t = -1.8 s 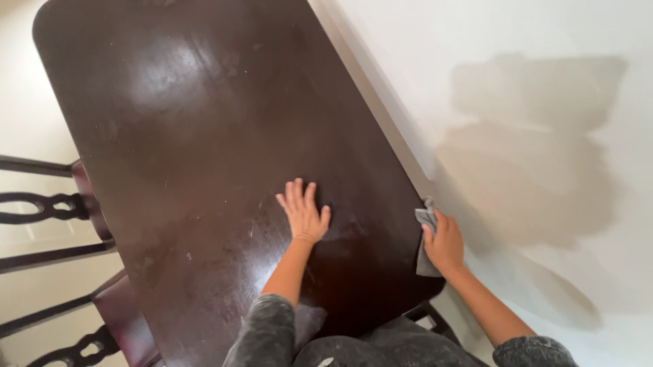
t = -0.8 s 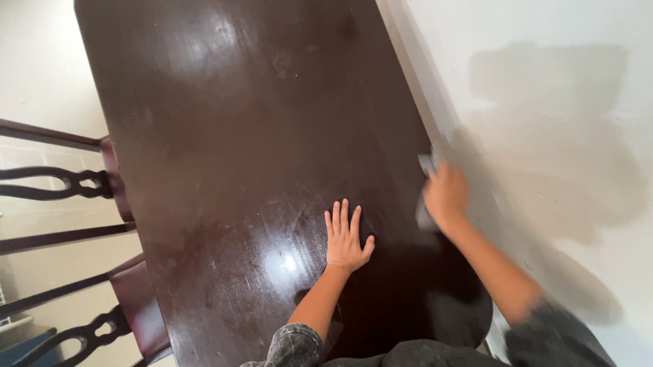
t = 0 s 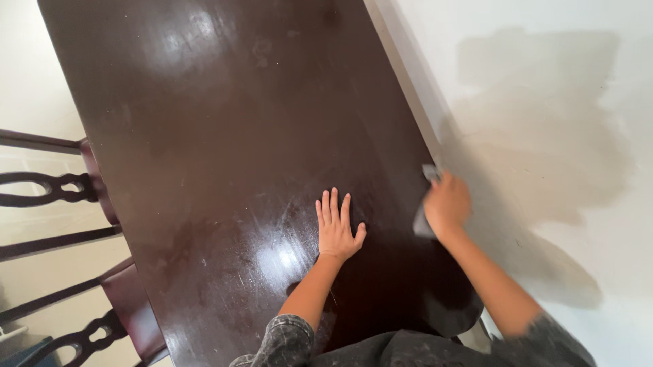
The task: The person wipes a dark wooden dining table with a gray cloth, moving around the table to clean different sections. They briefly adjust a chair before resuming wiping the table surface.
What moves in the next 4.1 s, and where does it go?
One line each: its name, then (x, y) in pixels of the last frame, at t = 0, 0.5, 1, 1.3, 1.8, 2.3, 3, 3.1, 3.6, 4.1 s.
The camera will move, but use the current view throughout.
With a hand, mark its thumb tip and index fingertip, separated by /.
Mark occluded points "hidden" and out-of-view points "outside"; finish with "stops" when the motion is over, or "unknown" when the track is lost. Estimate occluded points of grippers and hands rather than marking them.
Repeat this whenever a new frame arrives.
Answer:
gray cleaning cloth: (428, 200) (425, 191) (406, 122) (426, 181) (418, 141) (406, 265) (391, 269) (390, 259) (384, 104) (337, 163)
right hand: (434, 182)/(445, 173) (425, 177)/(437, 163) (402, 114)/(414, 100) (425, 167)/(438, 151) (412, 139)/(423, 120) (396, 273)/(388, 260) (386, 275)/(372, 260) (389, 266)/(372, 254) (369, 119)/(370, 98) (345, 175)/(324, 166)

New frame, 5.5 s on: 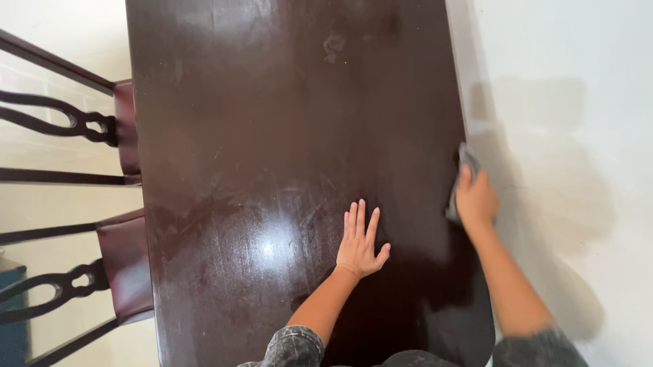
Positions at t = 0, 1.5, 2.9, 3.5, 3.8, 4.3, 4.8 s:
gray cleaning cloth: (464, 181) (456, 129) (422, 255) (467, 159) (478, 238) (445, 167) (454, 184)
right hand: (461, 166)/(475, 169) (453, 113)/(459, 99) (402, 272)/(395, 247) (464, 139)/(473, 145) (466, 234)/(483, 220) (415, 188)/(413, 162) (436, 197)/(443, 170)

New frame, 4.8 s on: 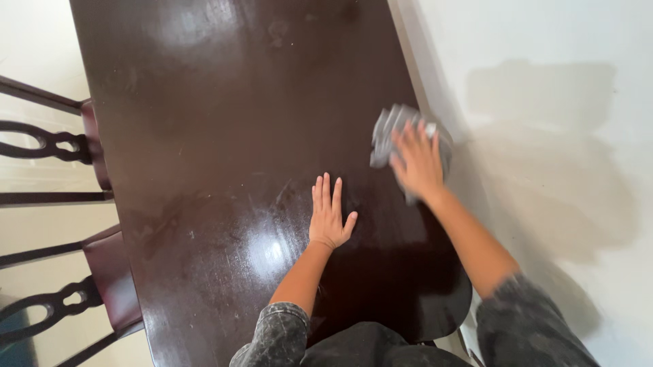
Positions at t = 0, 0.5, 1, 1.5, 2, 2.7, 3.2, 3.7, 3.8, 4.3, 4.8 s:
gray cleaning cloth: (408, 146) (384, 250) (450, 246) (435, 293) (423, 347) (358, 290) (421, 220) (390, 156) (405, 140) (348, 202) (321, 223)
left hand: (356, 213)/(337, 180) (352, 220)/(332, 185) (309, 260)/(289, 230) (303, 283)/(285, 253) (306, 285)/(289, 253) (304, 282)/(287, 252) (299, 280)/(284, 249) (300, 278)/(277, 247) (301, 279)/(278, 245) (300, 281)/(276, 248) (293, 288)/(263, 256)
right hand: (393, 161)/(395, 134) (371, 268)/(362, 247) (437, 247)/(450, 238) (405, 307)/(416, 301) (406, 345)/(433, 342) (340, 303)/(351, 281) (396, 215)/(414, 197) (372, 167)/(371, 147) (385, 137)/(395, 117) (345, 219)/(335, 205) (314, 249)/(303, 231)

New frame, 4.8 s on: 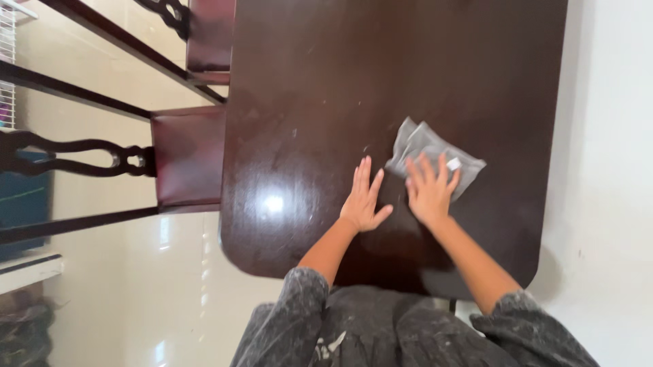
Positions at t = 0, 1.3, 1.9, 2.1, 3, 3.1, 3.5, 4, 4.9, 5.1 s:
gray cleaning cloth: (434, 161) (346, 264) (368, 244) (369, 244) (415, 211) (396, 203) (372, 215) (377, 210) stops
left hand: (390, 209)/(376, 169) (355, 266)/(359, 250) (297, 253)/(293, 245) (297, 235)/(292, 224) (280, 189)/(272, 185) (277, 211)/(268, 208) (299, 250)/(297, 241) (296, 203)/(294, 201) (296, 234)/(292, 229) (316, 213)/(310, 205)
right hand: (414, 184)/(412, 163) (353, 284)/(364, 239) (459, 274)/(465, 261) (456, 248)/(463, 241) (559, 203)/(573, 206) (550, 235)/(564, 240) (439, 277)/(437, 276) (459, 224)/(459, 225) (445, 248)/(458, 245) (444, 247)/(464, 235)

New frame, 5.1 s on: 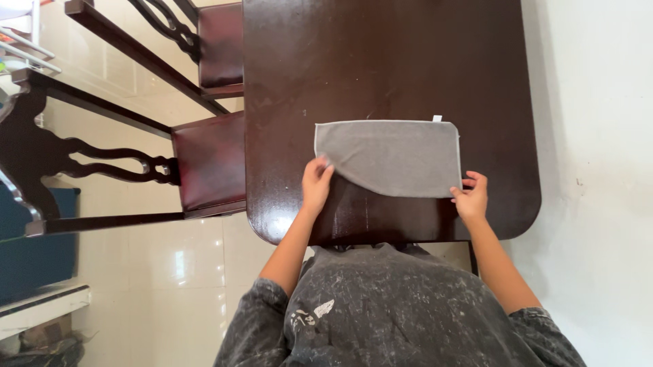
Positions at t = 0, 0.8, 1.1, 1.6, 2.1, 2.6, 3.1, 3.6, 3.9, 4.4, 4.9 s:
gray cleaning cloth: (391, 158) (422, 149) (424, 103) (343, 130) (388, 93) (387, 118) (367, 145) (361, 81) (315, 136) (326, 109) (321, 94)
left hand: (333, 167)/(327, 161) (336, 163)/(329, 139) (249, 157)/(232, 157) (252, 155)/(245, 164) stops
right hand: (452, 188)/(468, 174) (409, 173)/(411, 145) (396, 121)/(407, 94) (321, 149)/(329, 124) (369, 100)/(374, 90) (376, 119)/(378, 104) (351, 147)/(358, 134) (334, 79)/(351, 60) (305, 144)/(298, 122) (305, 116)/(305, 106) (304, 111)/(300, 102)

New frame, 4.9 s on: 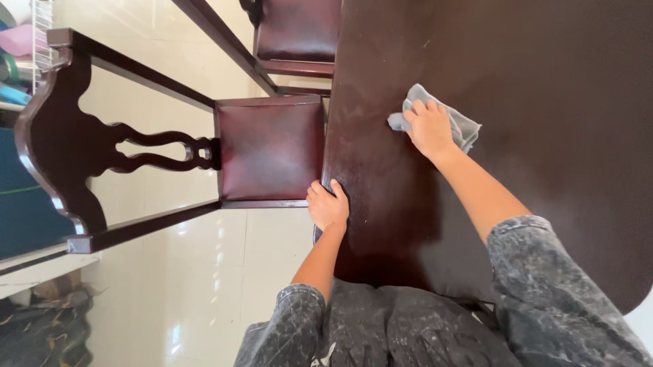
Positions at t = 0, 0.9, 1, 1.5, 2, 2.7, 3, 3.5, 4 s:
gray cleaning cloth: (437, 122) (438, 121) (436, 132) (436, 128) (428, 120) (433, 134) (435, 134) (439, 143) (428, 117)
right hand: (407, 138)/(407, 127) (411, 130)/(410, 123) (411, 129)/(408, 123) (410, 127)/(406, 124) (404, 125)/(401, 122) (403, 135)/(401, 126) (407, 133)/(405, 123) (415, 149)/(413, 135) (414, 107)/(420, 93)

